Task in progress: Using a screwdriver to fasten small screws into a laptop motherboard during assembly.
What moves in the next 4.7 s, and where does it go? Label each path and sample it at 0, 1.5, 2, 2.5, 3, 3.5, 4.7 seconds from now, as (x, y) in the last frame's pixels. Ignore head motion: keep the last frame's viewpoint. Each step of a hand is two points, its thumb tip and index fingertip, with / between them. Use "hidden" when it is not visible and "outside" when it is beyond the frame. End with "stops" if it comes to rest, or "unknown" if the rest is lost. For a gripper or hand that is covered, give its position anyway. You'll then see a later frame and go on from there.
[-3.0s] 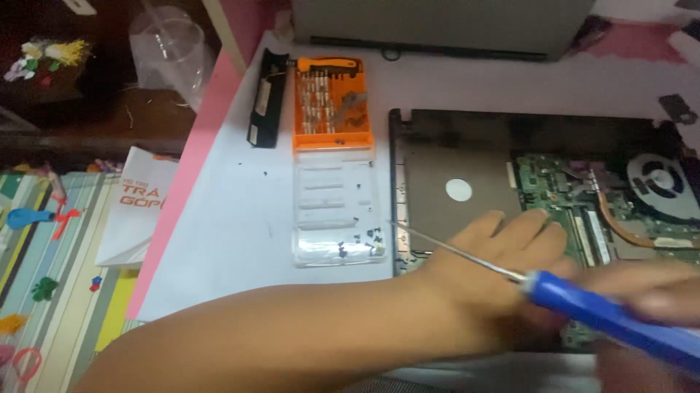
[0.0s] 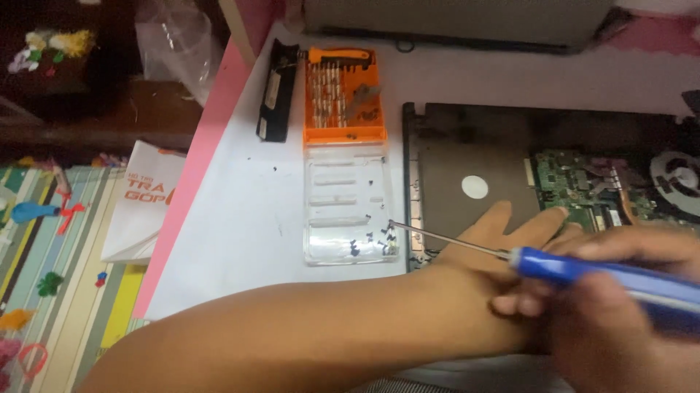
blue and grey screwdriver: (558, 270) outside outside outside outside outside outside
small black screw: (392, 223) (631, 254) (626, 262) (591, 252) (593, 256) hidden (693, 167)
left hand: (547, 242)/(582, 245) (616, 254)/(614, 253) (600, 261)/(607, 259) (574, 252)/(578, 249) (574, 255)/(576, 253) (580, 282)/(581, 238) (562, 271)/(562, 214)
right hand: (594, 278)/(592, 248) outside outside outside outside outside outside

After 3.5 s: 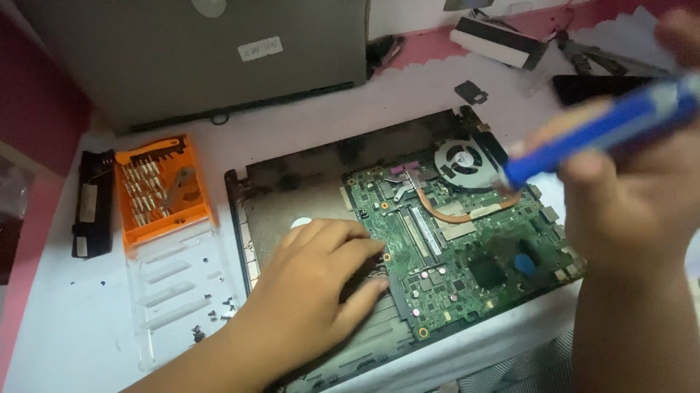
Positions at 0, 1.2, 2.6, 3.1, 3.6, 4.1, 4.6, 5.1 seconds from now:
blue and grey screwdriver: (547, 158) (418, 114) (414, 128) stops
left hand: (385, 285)/(382, 244) (383, 277)/(369, 226) stops
right hand: (565, 160)/(548, 110) (399, 132)/(445, 36) (425, 103)/(456, 65) (434, 116)/(446, 74) (448, 104)/(427, 78) (429, 104)/(442, 73) (420, 119)/(433, 80) (446, 99)/(439, 78)

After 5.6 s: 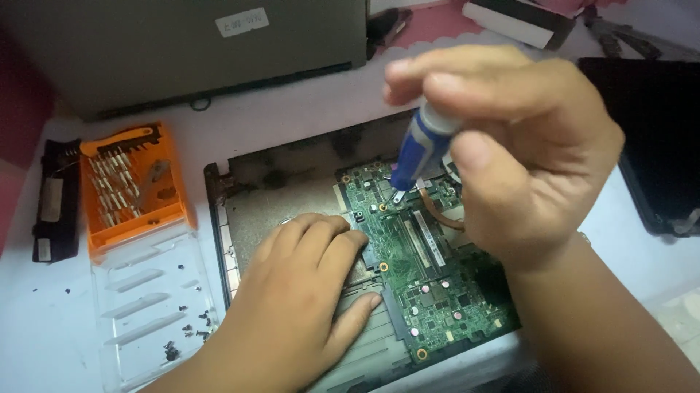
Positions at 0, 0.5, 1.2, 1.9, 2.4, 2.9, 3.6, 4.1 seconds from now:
right hand: (450, 135)/(439, 80) (462, 110)/(467, 78) (466, 114)/(448, 90) (420, 129)/(469, 58) (456, 118)/(458, 80) (431, 121)/(448, 82) (452, 116)/(452, 85) (420, 127)/(445, 78)

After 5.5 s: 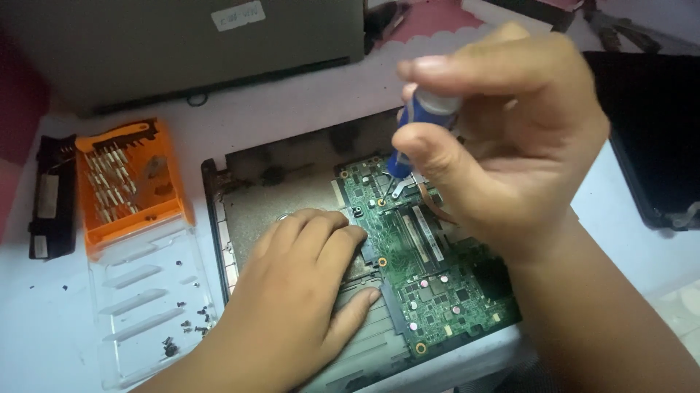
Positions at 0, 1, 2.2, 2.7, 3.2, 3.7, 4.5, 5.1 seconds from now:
blue and grey screwdriver: (407, 150) (397, 158) (375, 241) (295, 364) (297, 347) (273, 356) (575, 295) (551, 311)
small black screw: (381, 202) (378, 212) hidden hidden hidden hidden (374, 216) (374, 216)
small black screw: hidden hidden hidden (190, 319) (208, 309) (163, 332) (387, 268) (368, 290)
left hand: (377, 297)/(363, 238) (377, 302)/(363, 245) (405, 237)/(426, 233) (350, 280)/(372, 251) (357, 285)/(374, 253) (351, 295)/(364, 266) (365, 327)/(372, 281) (358, 306)/(362, 294)
right hand: (411, 132)/(438, 76) (377, 117)/(427, 86) (403, 239)/(401, 212) (293, 388)/(302, 357) (295, 378)/(299, 333) (277, 366)/(293, 330) (640, 311)/(699, 292) (606, 329)/(671, 301)

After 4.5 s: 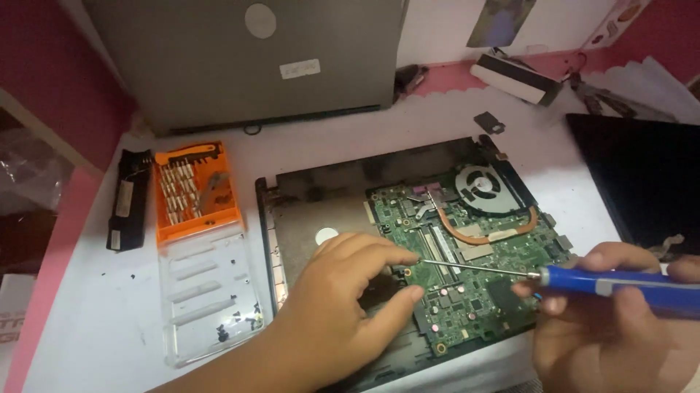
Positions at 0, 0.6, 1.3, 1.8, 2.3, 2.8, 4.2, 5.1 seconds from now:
blue and grey screwdriver: (575, 282) (558, 288) (544, 298) (525, 290) (516, 292) (524, 269) outside (666, 236)
small black screw: (421, 261) (410, 272) (409, 276) (404, 272) (396, 264) (402, 263) (613, 246) (592, 245)
left hand: (414, 292)/(416, 261) (407, 277)/(409, 270) (404, 285)/(409, 275) (398, 280)/(403, 271) (395, 270)/(398, 260) (400, 272)/(404, 257) (368, 304)/(399, 288) (412, 294)/(415, 291)
right hand: (626, 289)/(667, 272) (601, 296)/(646, 273) (608, 316)/(635, 289) (609, 337)/(649, 288) (568, 299)/(610, 272) (602, 284)/(632, 247) outside outside

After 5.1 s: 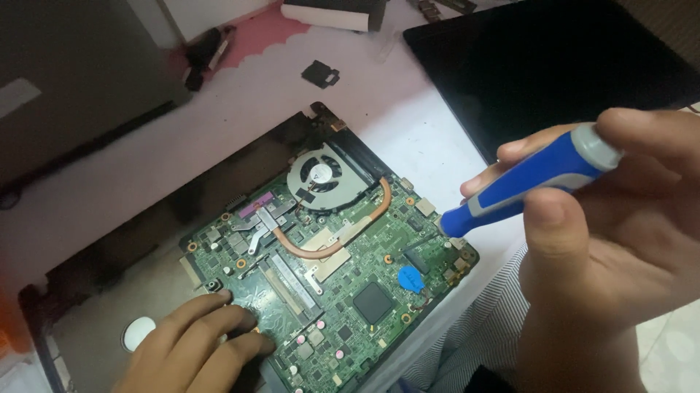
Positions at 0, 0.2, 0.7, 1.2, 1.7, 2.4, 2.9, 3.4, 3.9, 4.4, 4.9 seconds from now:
blue and grey screwdriver: (486, 205) (497, 202) (581, 202) (565, 205) (549, 208) (560, 228) (563, 222) stops
small black screw: (408, 248) (409, 246) (472, 253) (475, 253) (480, 256) (484, 267) (482, 265) stops
left hand: (262, 354)/(274, 339) (266, 358)/(273, 339) (267, 362)/(271, 340) (267, 358)/(271, 341) (275, 366)/(271, 341) (269, 388)/(268, 340) (264, 390)/(266, 338) outside/(267, 339) outside/(264, 339) outside/(267, 339) outside/(265, 338)
right hand: (532, 187)/(599, 126) (565, 185)/(627, 116) (653, 177)/outside (626, 182)/(687, 124) (626, 193)/(664, 139) (613, 217)/(682, 169) (690, 192)/(677, 165) (632, 201)/(661, 159) (628, 192)/(666, 145) (661, 199)/(683, 165) (594, 191)/(678, 158)

